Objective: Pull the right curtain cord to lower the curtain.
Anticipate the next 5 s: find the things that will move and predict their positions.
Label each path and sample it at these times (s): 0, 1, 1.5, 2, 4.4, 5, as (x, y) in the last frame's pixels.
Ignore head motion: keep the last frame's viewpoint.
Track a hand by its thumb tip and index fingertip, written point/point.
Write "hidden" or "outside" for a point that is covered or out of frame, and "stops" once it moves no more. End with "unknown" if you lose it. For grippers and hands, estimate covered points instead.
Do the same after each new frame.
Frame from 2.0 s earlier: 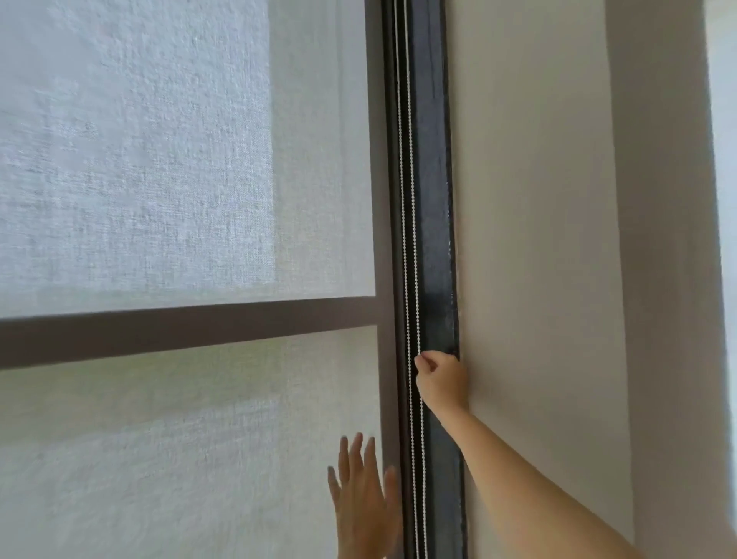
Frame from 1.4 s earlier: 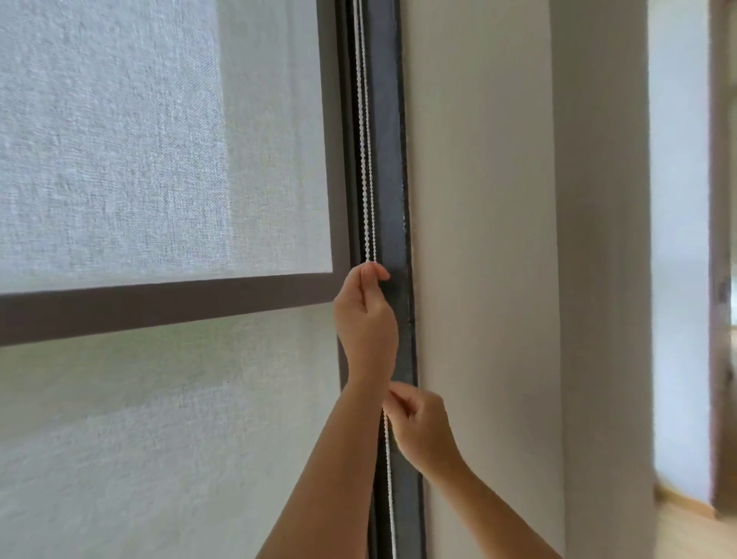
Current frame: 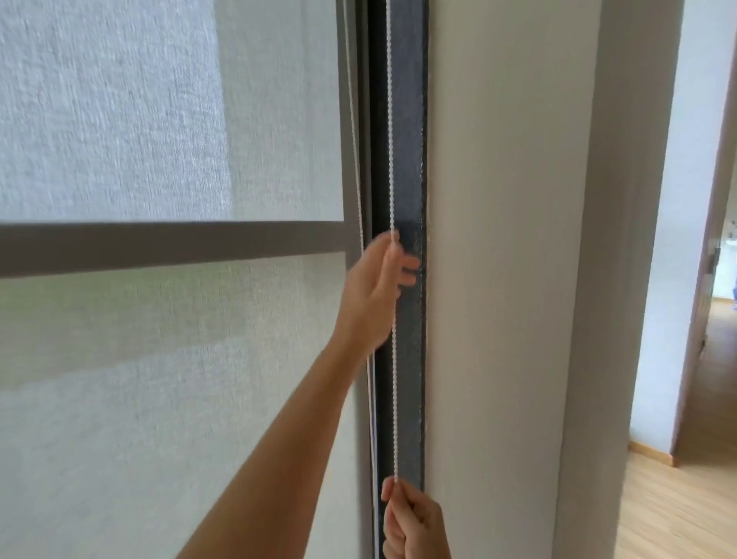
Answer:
white beaded cord loop: (394, 323) (397, 215) (408, 321) (412, 342) (426, 356) (411, 291)
gray fabric roller blind: (179, 271) (165, 265) (162, 276) (172, 278) (170, 219) (157, 172)
left hand: (394, 242)/(412, 234) (388, 246)/(413, 250) (405, 385)/(423, 406) (411, 540)/(425, 549) unknown
right hand: (388, 488)/(382, 506) (392, 67)/(370, 67) (408, 244)/(390, 251) (414, 430)/(400, 448) (424, 432)/(413, 459) outside

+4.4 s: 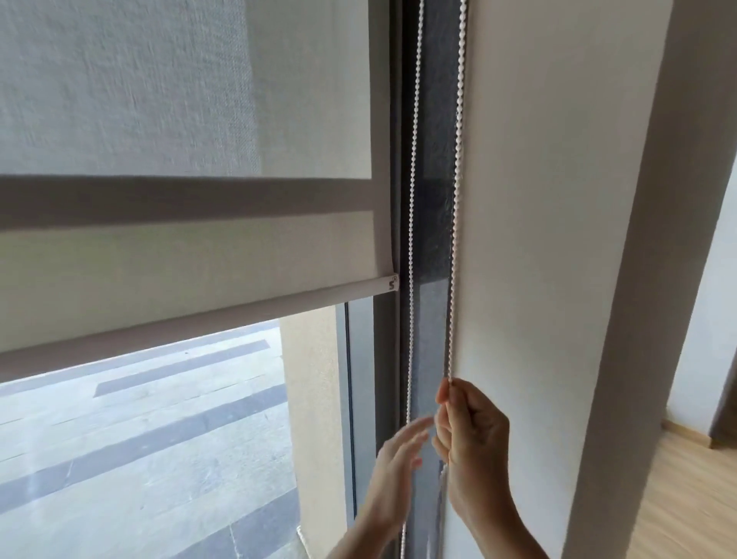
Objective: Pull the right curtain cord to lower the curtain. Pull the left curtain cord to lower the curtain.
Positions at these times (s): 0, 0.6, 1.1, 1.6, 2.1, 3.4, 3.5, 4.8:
white beaded cord loop: (450, 311) (438, 244) (426, 247) (444, 229) (471, 250) (484, 247) (484, 247) hidden
gray fabric roller blind: (196, 167) (182, 118) (167, 77) (143, 63) (122, 43) hidden hidden hidden
right hand: (446, 389)/(433, 412) (421, 506)/(416, 537) (449, 282)/(425, 275) (455, 63)/(439, 61) (479, 96)/(468, 93) (497, 141)/(524, 94) (475, 127)/(506, 61) unknown

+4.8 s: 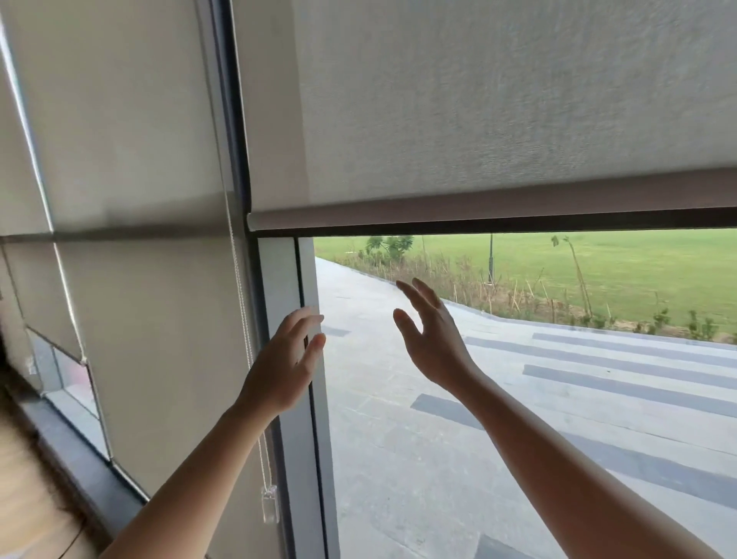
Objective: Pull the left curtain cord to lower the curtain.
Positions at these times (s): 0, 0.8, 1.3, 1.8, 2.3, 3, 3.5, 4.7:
white beaded cord loop: (242, 294) (242, 294) (205, 298) (166, 310) (201, 302) hidden hidden (184, 306)
gray fabric roller blind: (150, 265) (150, 265) (150, 265) (114, 273) (127, 277) hidden hidden (138, 254)
left hand: (322, 335)/(324, 318) (246, 286)/(233, 285) (187, 311)/(204, 320) (160, 350)/(175, 367) (202, 406)/(217, 402) unknown
right hand: (397, 310)/(397, 278) (272, 282)/(275, 264) (209, 260)/(212, 254) (148, 220)/(128, 224) (185, 351)/(163, 358) unknown

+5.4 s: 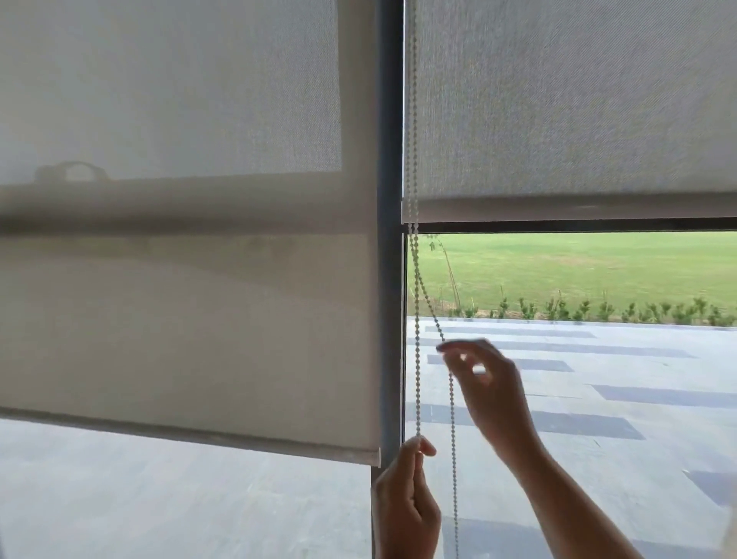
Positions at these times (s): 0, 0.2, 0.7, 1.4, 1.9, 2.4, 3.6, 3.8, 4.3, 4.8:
white beaded cord loop: (419, 323) (446, 322) (468, 304) (463, 323) (438, 267) (417, 248) (435, 275) (438, 288) (435, 288) (426, 293)
gray fabric roller blind: (190, 225) (188, 219) (191, 218) (195, 181) (174, 166) (175, 159) (195, 110) (195, 108) (197, 97) (200, 104)
left hand: (412, 442)/(430, 445) (441, 489)/(466, 502) (453, 501)/(474, 479) (458, 213)/(509, 215) (422, 256)/(452, 255) (405, 268)/(431, 277) (421, 425)/(440, 445) (429, 443)/(448, 465) (432, 480)/(456, 503) (420, 476)/(442, 491)
right hand: (444, 349)/(432, 346) (436, 213)/(415, 213) (486, 152)/(472, 149) (454, 388)/(444, 404) (422, 426)/(407, 430) (413, 58)/(388, 49) (432, 287)/(418, 289) (437, 312)/(424, 314) (435, 353)/(421, 357) (426, 340)/(411, 343)

